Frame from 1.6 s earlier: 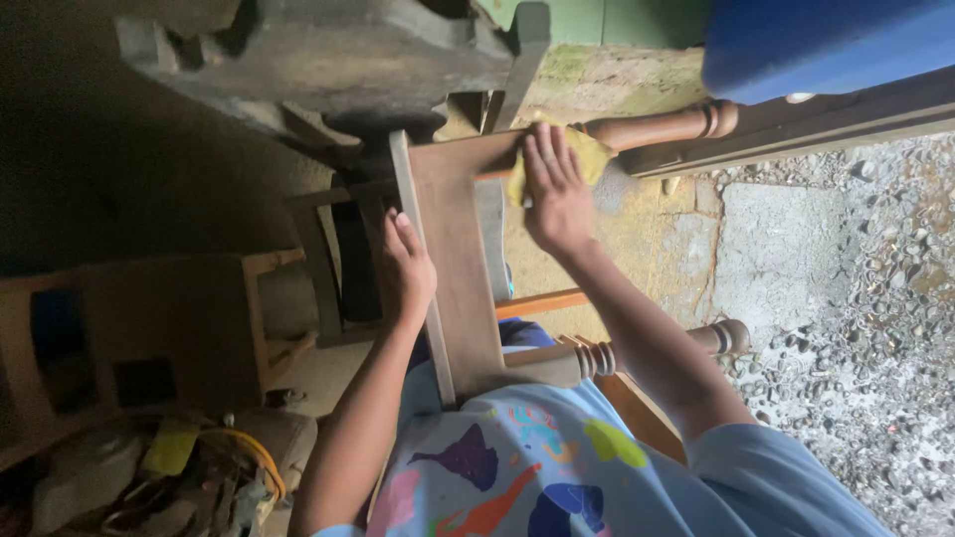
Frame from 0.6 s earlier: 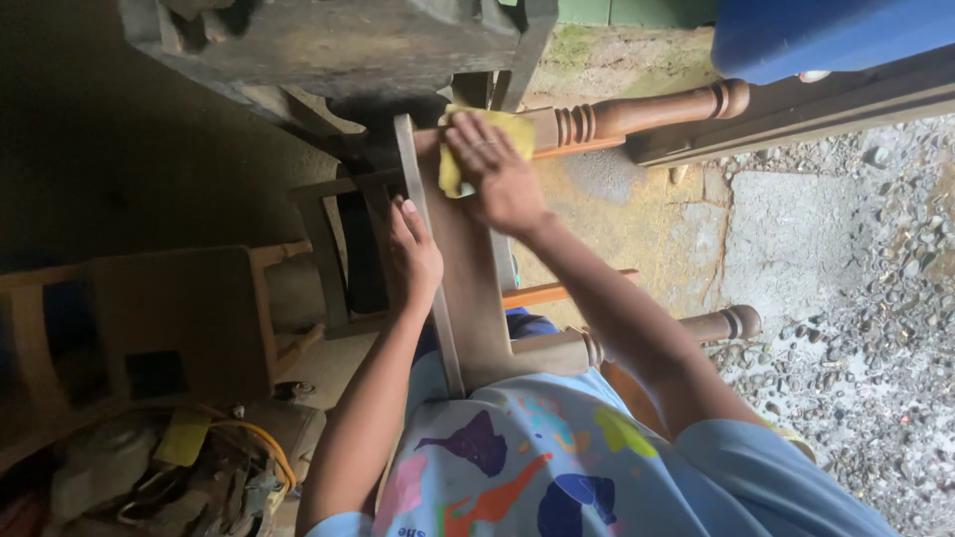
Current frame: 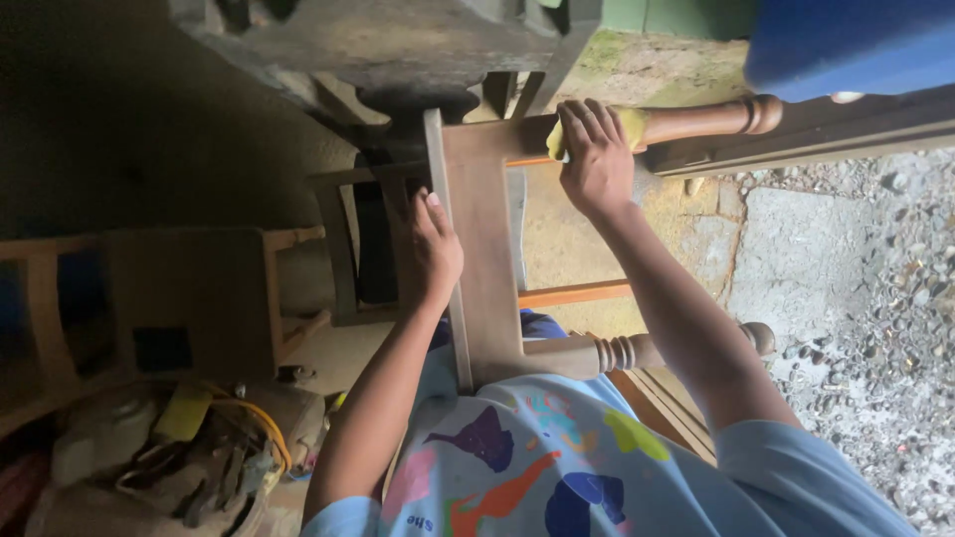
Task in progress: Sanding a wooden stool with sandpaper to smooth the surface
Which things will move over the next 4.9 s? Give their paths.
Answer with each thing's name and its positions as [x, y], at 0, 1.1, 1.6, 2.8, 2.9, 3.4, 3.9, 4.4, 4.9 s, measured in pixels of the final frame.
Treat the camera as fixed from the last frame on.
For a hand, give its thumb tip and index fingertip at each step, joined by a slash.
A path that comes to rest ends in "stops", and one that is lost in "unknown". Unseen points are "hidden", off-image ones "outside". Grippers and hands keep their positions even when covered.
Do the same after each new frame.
yellow sandpaper sheet: [612, 128] [451, 117] [471, 99] [471, 135] [485, 146] [613, 126] [606, 129] [534, 153] [595, 141]
left hand: [431, 199]/[426, 187] [431, 198]/[437, 207] [432, 198]/[433, 193] [432, 202]/[423, 190] [429, 202]/[425, 190] stops
right hand: [578, 152]/[562, 107] [464, 136]/[441, 125] [499, 119]/[468, 99] [470, 155]/[441, 120] [487, 137]/[470, 120] [578, 148]/[563, 109] [575, 150]/[561, 111] [523, 202]/[491, 159] [585, 188]/[553, 154]

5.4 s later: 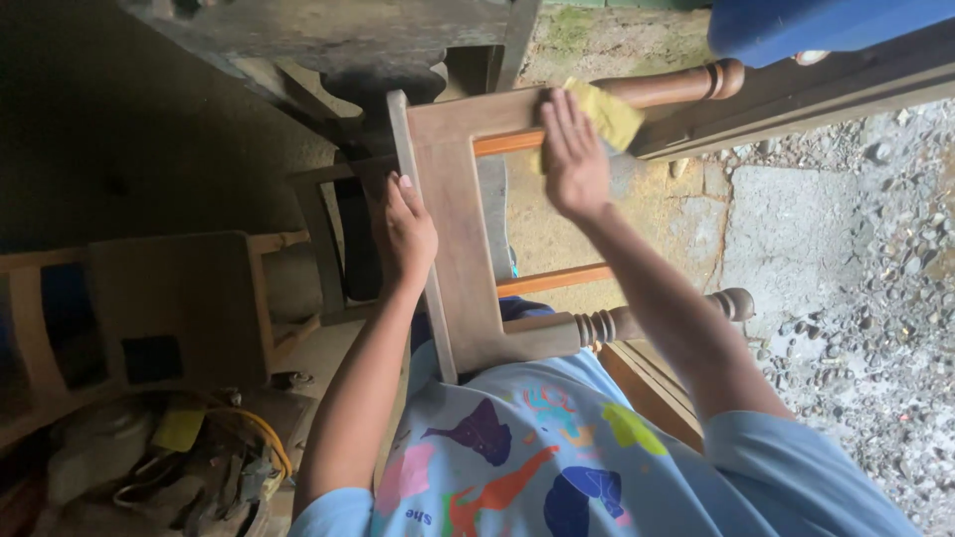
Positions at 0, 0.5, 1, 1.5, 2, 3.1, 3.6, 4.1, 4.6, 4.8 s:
yellow sandpaper sheet: [600, 116] [523, 123] [497, 158] [527, 137] [577, 116] [463, 152] [542, 352] [609, 382] [527, 235] [501, 281]
wooden stool with turned legs: [458, 236] [461, 236] [457, 239] [457, 238] [457, 239] [461, 255] [451, 237] [460, 251] [460, 251] [474, 234]
left hand: [405, 181]/[399, 173] [406, 185]/[397, 175] [420, 255]/[415, 245] [419, 266]/[419, 260] [421, 268]/[423, 268] [415, 264]/[422, 270] [494, 311]/[495, 282] [548, 353]/[554, 316] [501, 242]/[519, 250] [495, 312]/[508, 320]
right hand: [565, 144]/[548, 104] [485, 159]/[455, 110] [473, 198]/[447, 161] [488, 155]/[492, 113] [540, 138]/[540, 85] [428, 189]/[419, 127] [538, 384]/[510, 352] [647, 397]/[637, 379] [665, 288]/[674, 300] [671, 288]/[676, 300]

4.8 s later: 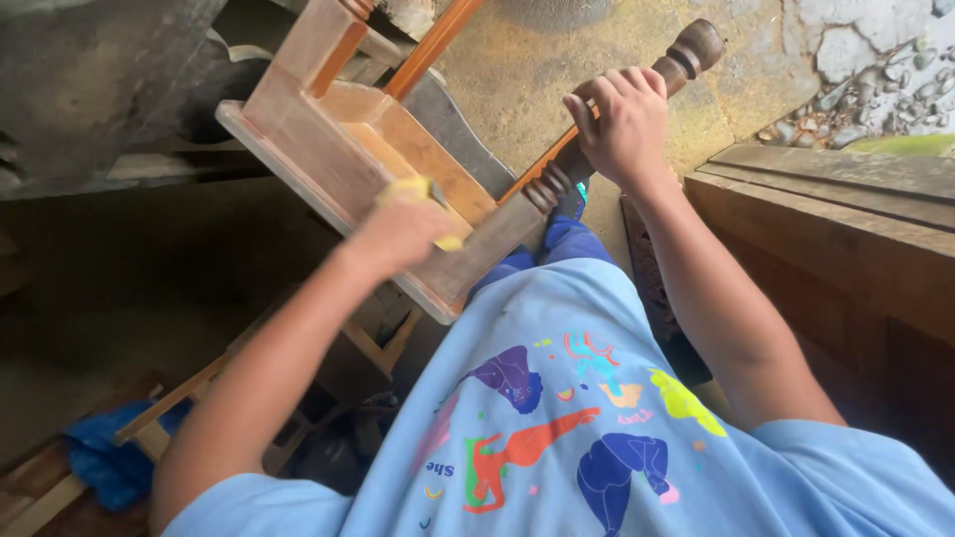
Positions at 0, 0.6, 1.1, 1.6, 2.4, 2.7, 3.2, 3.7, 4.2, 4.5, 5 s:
yellow sandpaper sheet: [418, 206] [412, 177] [469, 202] [549, 76] [436, 222] [443, 231] [458, 207] [439, 214] [439, 199] [466, 200] [449, 193]
left hand: [431, 236]/[452, 236] [429, 216]/[451, 215] [518, 200]/[515, 180] [485, 211]/[475, 217] [380, 152]/[387, 156] stops
right hand: [564, 96]/[583, 103] [575, 92]/[593, 105] [563, 95]/[578, 108] [569, 56]/[594, 34] [438, 235]/[438, 241] [447, 236]/[452, 246] [456, 206]/[463, 216] [447, 234]/[429, 247] [446, 213]/[430, 213] [475, 228]/[439, 236] [452, 223]/[428, 235]

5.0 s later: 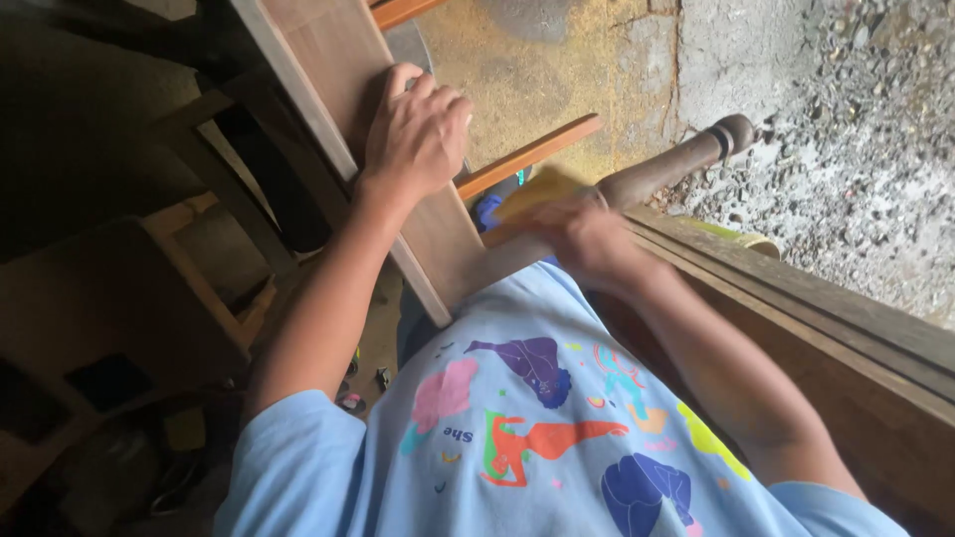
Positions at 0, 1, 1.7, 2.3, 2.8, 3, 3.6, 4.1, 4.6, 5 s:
yellow sandpaper sheet: [540, 197] [622, 214] [613, 236] [622, 241] [617, 232] [628, 230] [617, 249] [627, 236] [632, 234] [637, 217]
wooden stool with turned legs: [385, 127] [407, 152] [439, 183] [444, 183] [441, 183] [440, 181] [439, 191] [440, 189] [433, 188] [430, 190]
left hand: [462, 112]/[460, 122] [521, 204]/[503, 200] [524, 200]/[508, 213] [524, 198]/[506, 211] [522, 198]/[506, 210] [523, 199]/[507, 211] [522, 198]/[503, 211] stops
right hand: [535, 231]/[495, 234] [587, 240]/[586, 233] [595, 260]/[585, 251] [600, 257]/[599, 249] [602, 244]/[600, 248] [593, 241]/[604, 243] [613, 256]/[621, 253] [612, 251]/[601, 239] [608, 249]/[602, 236] [600, 228]/[585, 218]

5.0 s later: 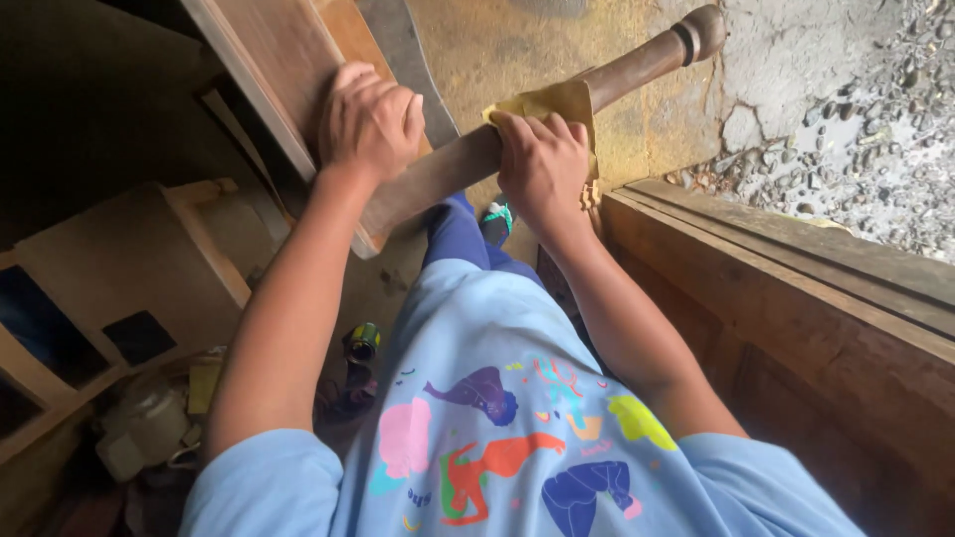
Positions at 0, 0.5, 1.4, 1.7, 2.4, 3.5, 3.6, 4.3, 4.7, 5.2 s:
yellow sandpaper sheet: [552, 113] [542, 96] [534, 73] [533, 78] [542, 139] [531, 91] [533, 105] [527, 75] [532, 92] [557, 102]
wooden stool with turned legs: [306, 82] [296, 57] [286, 50] [286, 48] [285, 49] [294, 60] [297, 60] [286, 52] [282, 41] [290, 39]
left hand: [418, 96]/[400, 121] [422, 88]/[409, 84] outside outside outside outside outside outside outside outside
right hand: [509, 129]/[492, 119] [495, 131]/[485, 117] [481, 94]/[485, 116] [484, 105]/[486, 121] [483, 88]/[493, 103] [503, 135]/[498, 130] [504, 132]/[499, 135] [492, 112]/[477, 100] [494, 124]/[485, 122] [529, 128]/[530, 130]

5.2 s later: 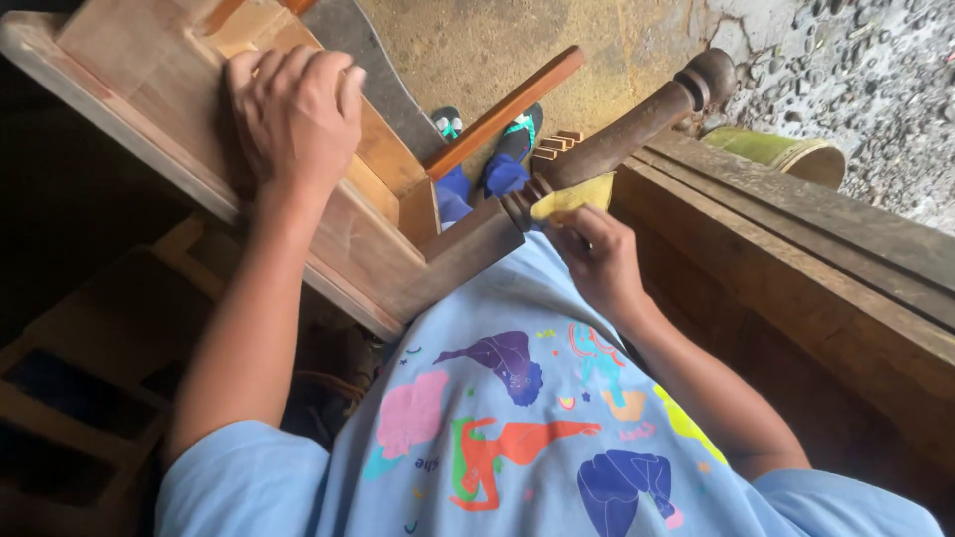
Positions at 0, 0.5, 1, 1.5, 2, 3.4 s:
yellow sandpaper sheet: [576, 198] [592, 156] [535, 218] [505, 234] [532, 208] [535, 138]
left hand: [357, 67]/[347, 69] [536, 185]/[527, 182] [491, 190]/[493, 188] [476, 204]/[467, 212] [476, 181]/[485, 200] [499, 153]/[483, 151]
right hand: [551, 226]/[552, 228] [584, 240]/[643, 165] [520, 240]/[545, 238] [534, 255]/[536, 246] [534, 244]/[548, 232] [537, 196]/[568, 161]

